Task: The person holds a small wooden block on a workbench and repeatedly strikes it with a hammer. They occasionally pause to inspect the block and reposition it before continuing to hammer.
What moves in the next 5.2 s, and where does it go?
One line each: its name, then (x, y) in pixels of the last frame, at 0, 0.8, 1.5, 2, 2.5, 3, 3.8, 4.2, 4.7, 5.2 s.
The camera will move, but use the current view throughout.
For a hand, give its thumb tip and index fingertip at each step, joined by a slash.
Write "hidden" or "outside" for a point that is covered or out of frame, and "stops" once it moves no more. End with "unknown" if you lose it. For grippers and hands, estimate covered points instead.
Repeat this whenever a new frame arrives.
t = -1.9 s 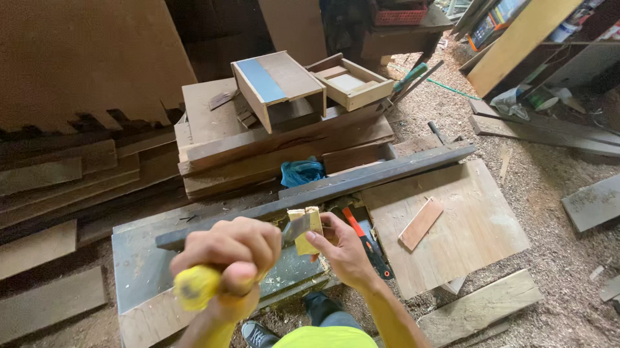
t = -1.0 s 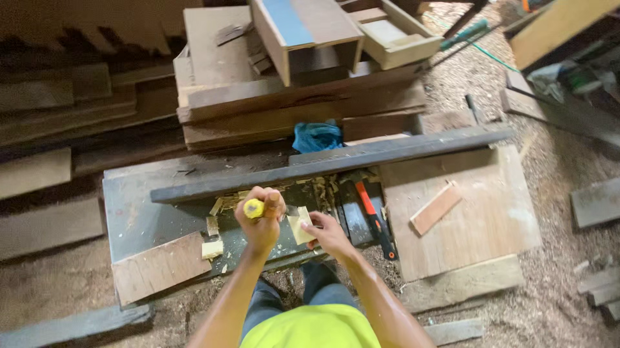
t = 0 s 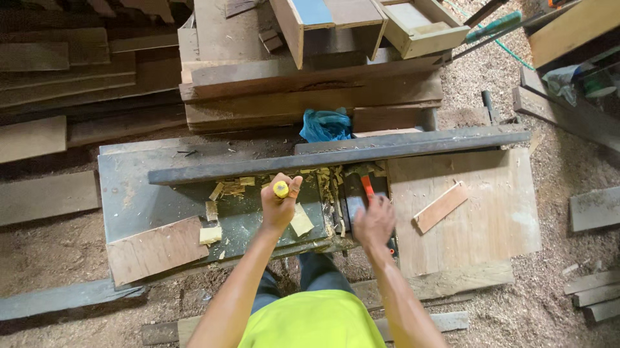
yellow-handled chisel: (282, 191) (302, 197) (306, 200) (308, 204) (313, 205) (306, 203) (301, 187) (307, 191) (305, 189) (309, 193)
claw hammer with orange and black handle: (373, 201) (377, 233) (363, 245) (359, 255) (363, 249) (358, 240) (378, 234) (369, 229) (368, 235) (381, 237)
left hand: (299, 178)/(292, 190) (315, 185)/(306, 195) (317, 193)/(312, 199) (318, 206)/(319, 201) (319, 206)/(319, 202) (318, 197)/(307, 201) (321, 191)/(303, 198) (322, 196)/(307, 202) (323, 193)/(308, 198) (326, 197)/(310, 204)
right hand: (359, 209)/(370, 199) (368, 247)/(373, 234) (363, 261)/(371, 255) (360, 260)/(355, 242) (360, 267)/(355, 262) (356, 255)/(351, 254) (379, 248)/(375, 252) (367, 246)/(371, 253) (369, 247)/(368, 246) (383, 253)/(377, 249)

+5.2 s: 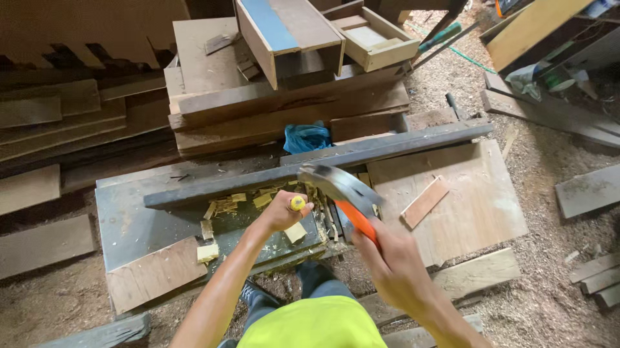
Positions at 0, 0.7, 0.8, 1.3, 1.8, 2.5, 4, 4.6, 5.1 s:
claw hammer with orange and black handle: (361, 224) (345, 232) (344, 227) (339, 237) (345, 229) (329, 240) (337, 217) (338, 227) (342, 218)
left hand: (313, 205)/(300, 213) (311, 208)/(306, 212) (311, 208)/(311, 208) (314, 213)/(320, 211) (313, 211)/(314, 208) (315, 207)/(300, 211) (314, 206)/(313, 206) (310, 207)/(312, 205) (312, 205)/(303, 211)
right hand: (361, 233)/(357, 233) (342, 240)/(346, 244) (342, 239)/(345, 246) (335, 244)/(345, 251) (343, 238)/(349, 245) (328, 248)/(339, 255) (339, 229)/(347, 237) (338, 240)/(343, 244) (341, 232)/(341, 238)

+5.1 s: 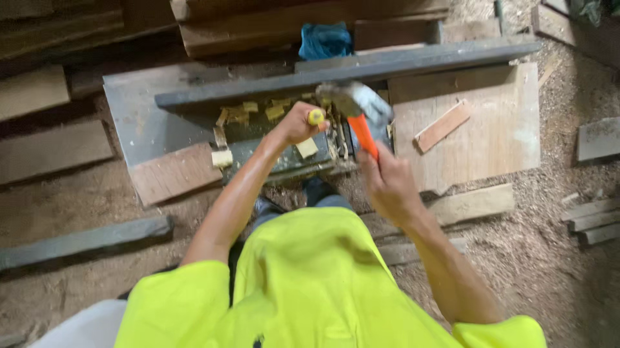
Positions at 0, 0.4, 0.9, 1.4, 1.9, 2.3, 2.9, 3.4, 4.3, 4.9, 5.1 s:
claw hammer with orange and black handle: (365, 138) (358, 138) (357, 155) (361, 153) (369, 146) (366, 150) (371, 145) (361, 149) (364, 151) (362, 151) (367, 148)
left hand: (330, 126)/(319, 131) (330, 124)/(320, 127) (329, 133)/(322, 130) (332, 134)/(335, 128) (336, 128)/(326, 132) (333, 130)/(325, 134) (333, 130)/(321, 131) (332, 129)/(336, 121) (333, 130)/(328, 133) stops
right hand: (362, 153)/(360, 160) (355, 154)/(357, 164) (361, 167)/(360, 170) (364, 166)/(366, 176) (363, 159)/(363, 163) (364, 158)/(362, 165) (367, 160)/(363, 173) (362, 158)/(361, 170) (363, 162)/(364, 175) (363, 162)/(366, 176) (367, 159)/(367, 169)

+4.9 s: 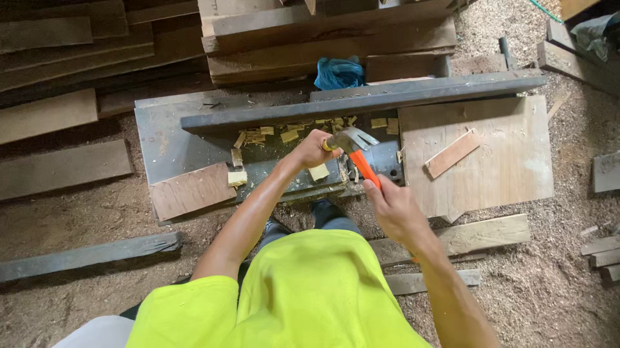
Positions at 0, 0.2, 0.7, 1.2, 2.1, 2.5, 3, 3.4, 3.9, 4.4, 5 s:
claw hammer with orange and black handle: (367, 172) (372, 169) (366, 175) (371, 171) (366, 178) (359, 179) (361, 181) (395, 185) (405, 189) (405, 190) (450, 198)
right hand: (368, 182)/(371, 196) (372, 179)/(372, 189) (364, 184)/(368, 196) (368, 182)/(367, 193) (369, 187)/(370, 203) (360, 185)/(357, 191) (359, 182)/(362, 203) (391, 191)/(379, 205) (404, 196)/(385, 203) (406, 202)/(392, 205) (451, 204)/(419, 214)

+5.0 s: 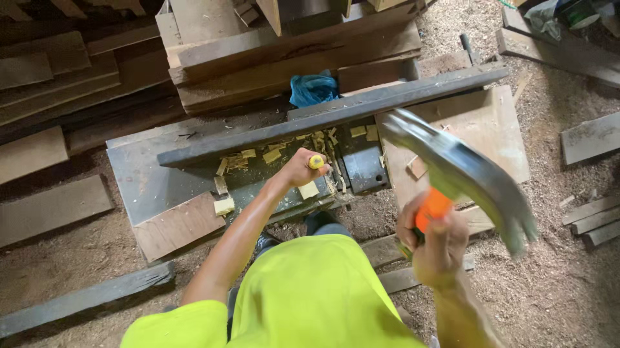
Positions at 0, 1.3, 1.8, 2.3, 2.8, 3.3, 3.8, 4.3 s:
yellow-handled chisel: (316, 162) (313, 166) (316, 167) (298, 158) (283, 161) (238, 167) (290, 170) (301, 172)
claw hammer with orange and black handle: (433, 208) (356, 187) (358, 192) (359, 209) (337, 211) stops
left hand: (328, 168)/(315, 172) (327, 171)/(318, 175) (328, 176)/(326, 178) (313, 161)/(306, 168) (300, 157)/(298, 166) (244, 154)/(240, 167) (308, 161)/(297, 171) (318, 175)/(307, 178)
right hand: (435, 215)/(406, 225) (358, 192)/(362, 209) (359, 195)/(353, 198) (355, 204)/(359, 227) (334, 202)/(342, 227) stops

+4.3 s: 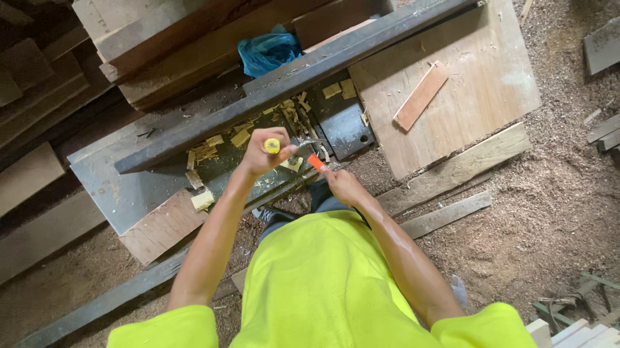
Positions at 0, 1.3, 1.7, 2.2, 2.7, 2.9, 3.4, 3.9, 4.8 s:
yellow-handled chisel: (274, 148) (258, 157) (259, 156) (259, 154) (243, 158) (246, 158) (247, 158) (248, 157) (265, 150)
claw hammer with orange and black handle: (327, 174) (328, 172) (329, 172) (334, 182) (330, 178) (329, 179) (328, 178) (329, 178) (341, 175)
small pale wooden block: (291, 161) (289, 161) (290, 160) (285, 158) (274, 152) (277, 156) stops
left hand: (294, 148)/(283, 153) (276, 145)/(271, 157) (278, 143)/(271, 158) (275, 138)/(269, 154) (250, 141)/(253, 152) (254, 139)/(254, 155) (256, 139)/(255, 156) (258, 138)/(256, 155) (281, 141)/(273, 153)
right hand: (324, 168)/(336, 191) (325, 167)/(340, 190) (326, 168)/(339, 190) (333, 179)/(346, 200) (328, 171)/(339, 193) (327, 172)/(338, 195) (327, 172)/(338, 195) (327, 173)/(338, 194) (340, 186)/(341, 173)

